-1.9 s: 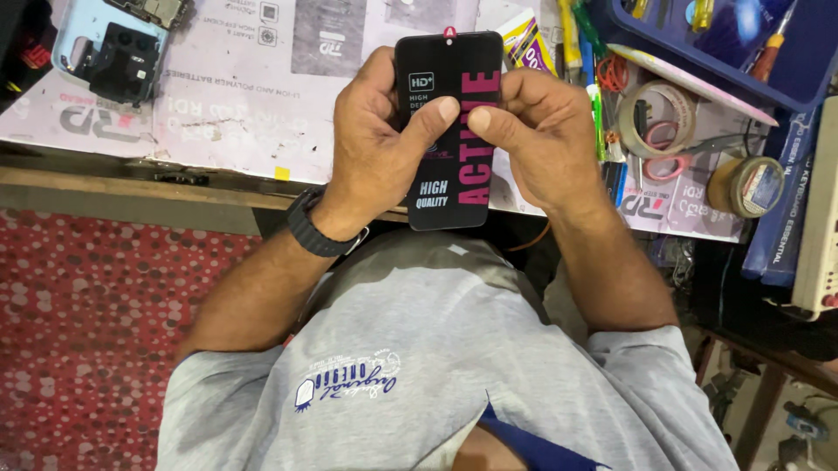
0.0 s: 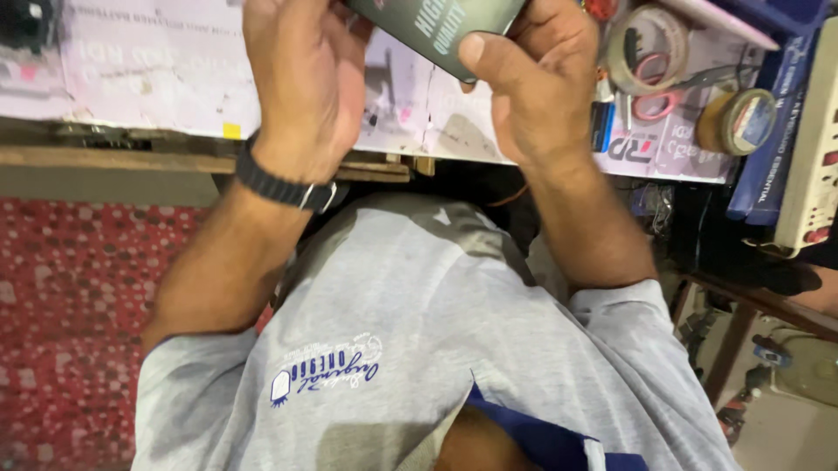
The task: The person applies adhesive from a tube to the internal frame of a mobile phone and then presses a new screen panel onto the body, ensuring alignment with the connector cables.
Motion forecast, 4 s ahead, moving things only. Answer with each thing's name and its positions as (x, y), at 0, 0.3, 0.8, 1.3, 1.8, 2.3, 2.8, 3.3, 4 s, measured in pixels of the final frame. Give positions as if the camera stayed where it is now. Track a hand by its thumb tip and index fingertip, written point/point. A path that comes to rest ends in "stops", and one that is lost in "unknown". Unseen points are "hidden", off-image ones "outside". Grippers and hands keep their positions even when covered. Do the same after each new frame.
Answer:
black phone with printed screen film: (439, 13) (461, 3) (424, 13) (422, 8) (423, 8) (423, 10) (431, 1) (432, 9) outside
left hand: outside (431, 132)/(413, 119) outside outside outside outside outside (437, 1)/outside outside
right hand: (469, 49)/(477, 17) (524, 33)/(547, 14) (465, 31)/(463, 3) (461, 17)/outside (459, 21)/outside (467, 19)/outside (455, 17)/outside (451, 18)/outside (437, 24)/outside

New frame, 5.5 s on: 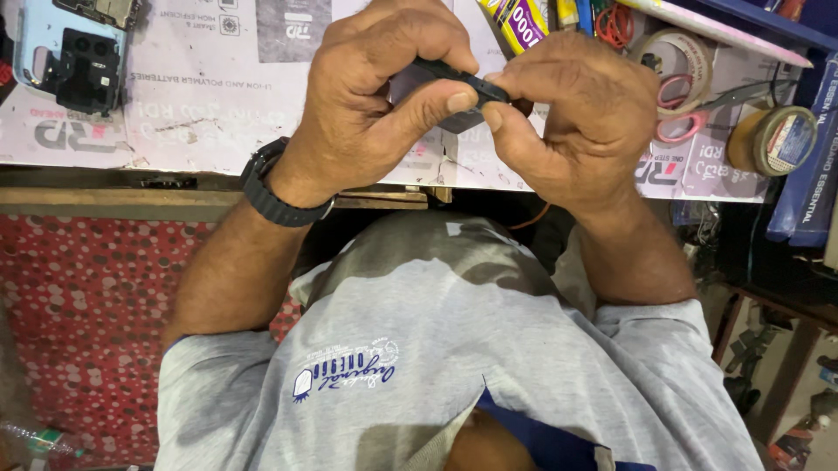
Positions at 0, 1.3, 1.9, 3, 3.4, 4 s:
black phone with printed screen film: (452, 94) (406, 72) (410, 84) outside (384, 33) (403, 52)
left hand: (478, 101)/(459, 74) (380, 58)/(382, 16) (358, 77)/(357, 7) (423, 112)/outside (382, 121)/outside (417, 156)/outside
right hand: (486, 100)/(498, 77) (443, 98)/(458, 83) (459, 92)/(472, 81) (477, 63)/(466, 45) (466, 156)/(497, 116) (448, 125)/(466, 53)

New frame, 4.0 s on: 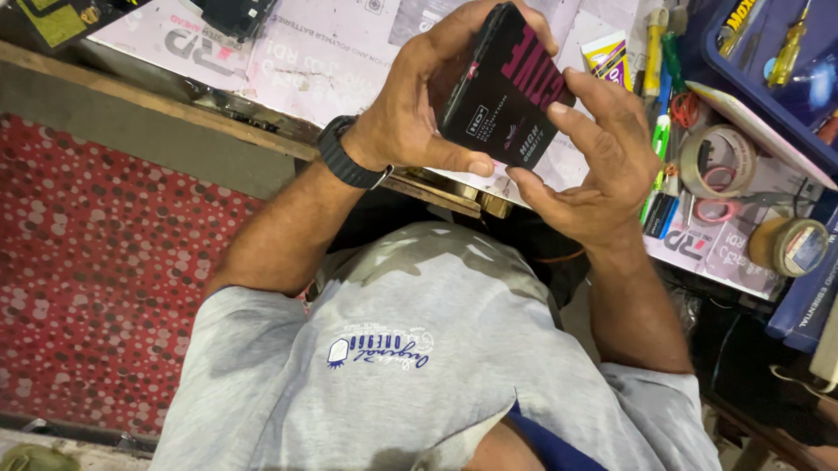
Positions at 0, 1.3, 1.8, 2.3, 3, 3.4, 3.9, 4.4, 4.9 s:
black phone with printed screen film: (508, 92) (523, 102) (520, 127) (516, 125) (498, 106) (489, 96) (488, 113) (504, 114) (513, 120)
left hand: (495, 176)/(519, 28) (515, 103)/(514, 69) (510, 139)/(516, 107) (518, 140)/(522, 109) (493, 120)/(500, 81) (457, 88)/(456, 73) (473, 121)/(476, 99) (465, 111)/(468, 99) (480, 117)/(472, 78)
right hand: (512, 161)/(557, 107) (507, 130)/(583, 106) (512, 140)/(544, 102) (513, 133)/(542, 110) (508, 121)/(526, 108) (519, 125)/(537, 101) (499, 125)/(514, 115) (522, 133)/(540, 113) (538, 132)/(567, 131)

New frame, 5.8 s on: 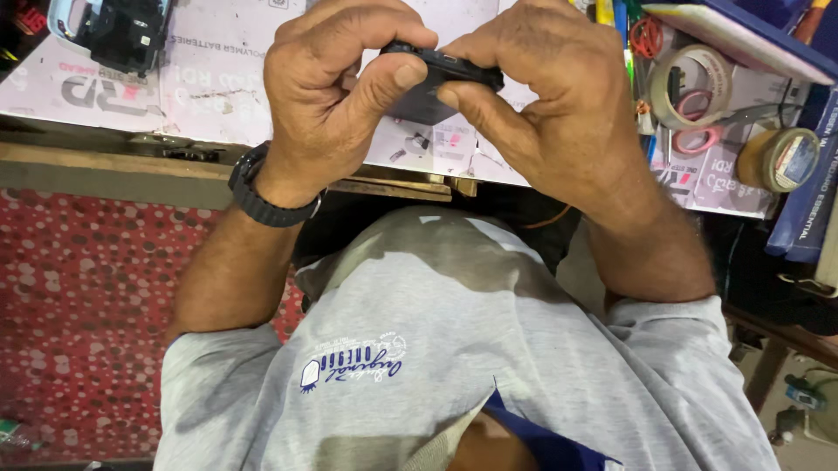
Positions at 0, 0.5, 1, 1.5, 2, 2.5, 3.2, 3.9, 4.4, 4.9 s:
black phone with printed screen film: (433, 81) (430, 83) (430, 86) (430, 87) (430, 84) (436, 80) (491, 90) (499, 103) (480, 80) (453, 81)
left hand: (419, 71)/(420, 36) (420, 70)/(417, 40) (419, 85)/(414, 45) (440, 100)/(426, 58) (437, 96)/(417, 53) (411, 111)/(398, 27) (461, 104)/(459, 98) (481, 116)/(464, 108) (466, 88)/(448, 63) (451, 79)/(441, 41)
right hand: (451, 92)/(462, 70) (446, 94)/(453, 65) (443, 97)/(452, 68) (442, 99)/(452, 69) (441, 96)/(462, 61) (464, 86)/(486, 51) (496, 101)/(520, 64) (506, 110)/(518, 86) (493, 90)/(520, 49) (464, 84)/(481, 68)

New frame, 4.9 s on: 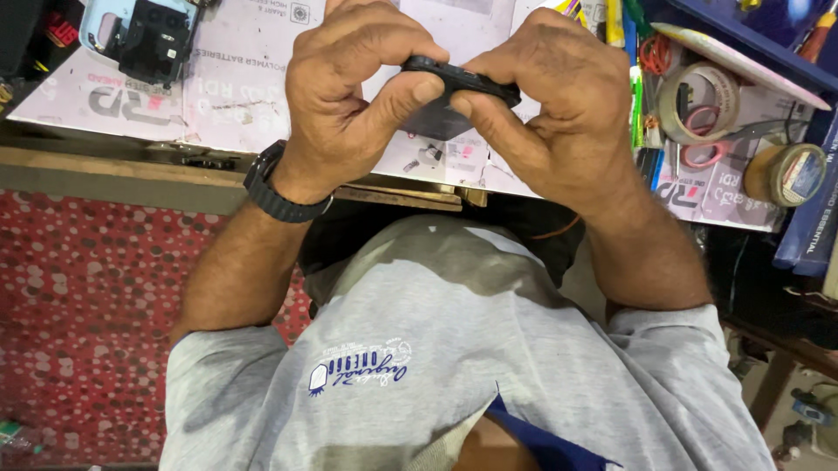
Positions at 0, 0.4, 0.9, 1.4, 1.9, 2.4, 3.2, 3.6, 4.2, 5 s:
black phone with printed screen film: (448, 94) (441, 94) (441, 96) (438, 98) (438, 92) (437, 93) (427, 90) (431, 99) (451, 95) (428, 92)
left hand: (445, 92)/(436, 57) (428, 92)/(418, 53) (438, 93)/(428, 62) (436, 101)/(426, 69) (432, 89)/(421, 61) (446, 92)/(432, 77) (418, 111)/(412, 64) (418, 100)/(418, 68) (430, 85)/(418, 50) (394, 99)/(379, 72)
right hand: (459, 97)/(474, 82) (452, 103)/(474, 64) (450, 100)/(470, 74) (446, 103)/(465, 77) (446, 98)/(467, 71) (443, 101)/(463, 80) (426, 112)/(448, 76) (426, 114)/(456, 82) (454, 113)/(481, 85) (483, 114)/(482, 85)

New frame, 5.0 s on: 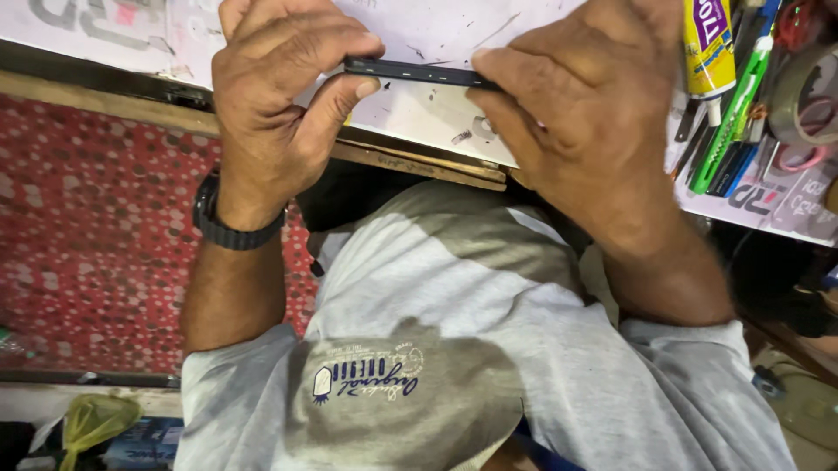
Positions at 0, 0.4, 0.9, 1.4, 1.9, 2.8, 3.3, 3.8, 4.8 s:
black phone with printed screen film: (429, 75) (431, 79) (430, 79) (424, 79) (454, 80) (519, 99) (524, 76) (504, 68) (492, 86)
left hand: (385, 78)/(367, 43) (374, 103)/(371, 54) (371, 94)/(367, 64) (377, 93)/(364, 67) (397, 114)/(379, 73) (462, 116)/(464, 94) (455, 107)/(465, 59) (447, 90)/(450, 72) (462, 92)/(447, 78)
right hand: (496, 107)/(498, 75) (497, 109)/(493, 69) (489, 97)/(490, 68) (463, 103)/(468, 64) (496, 94)/(520, 58) (525, 127)/(560, 69) (547, 100)/(571, 51) (534, 84)/(571, 40) (536, 95)/(569, 47)

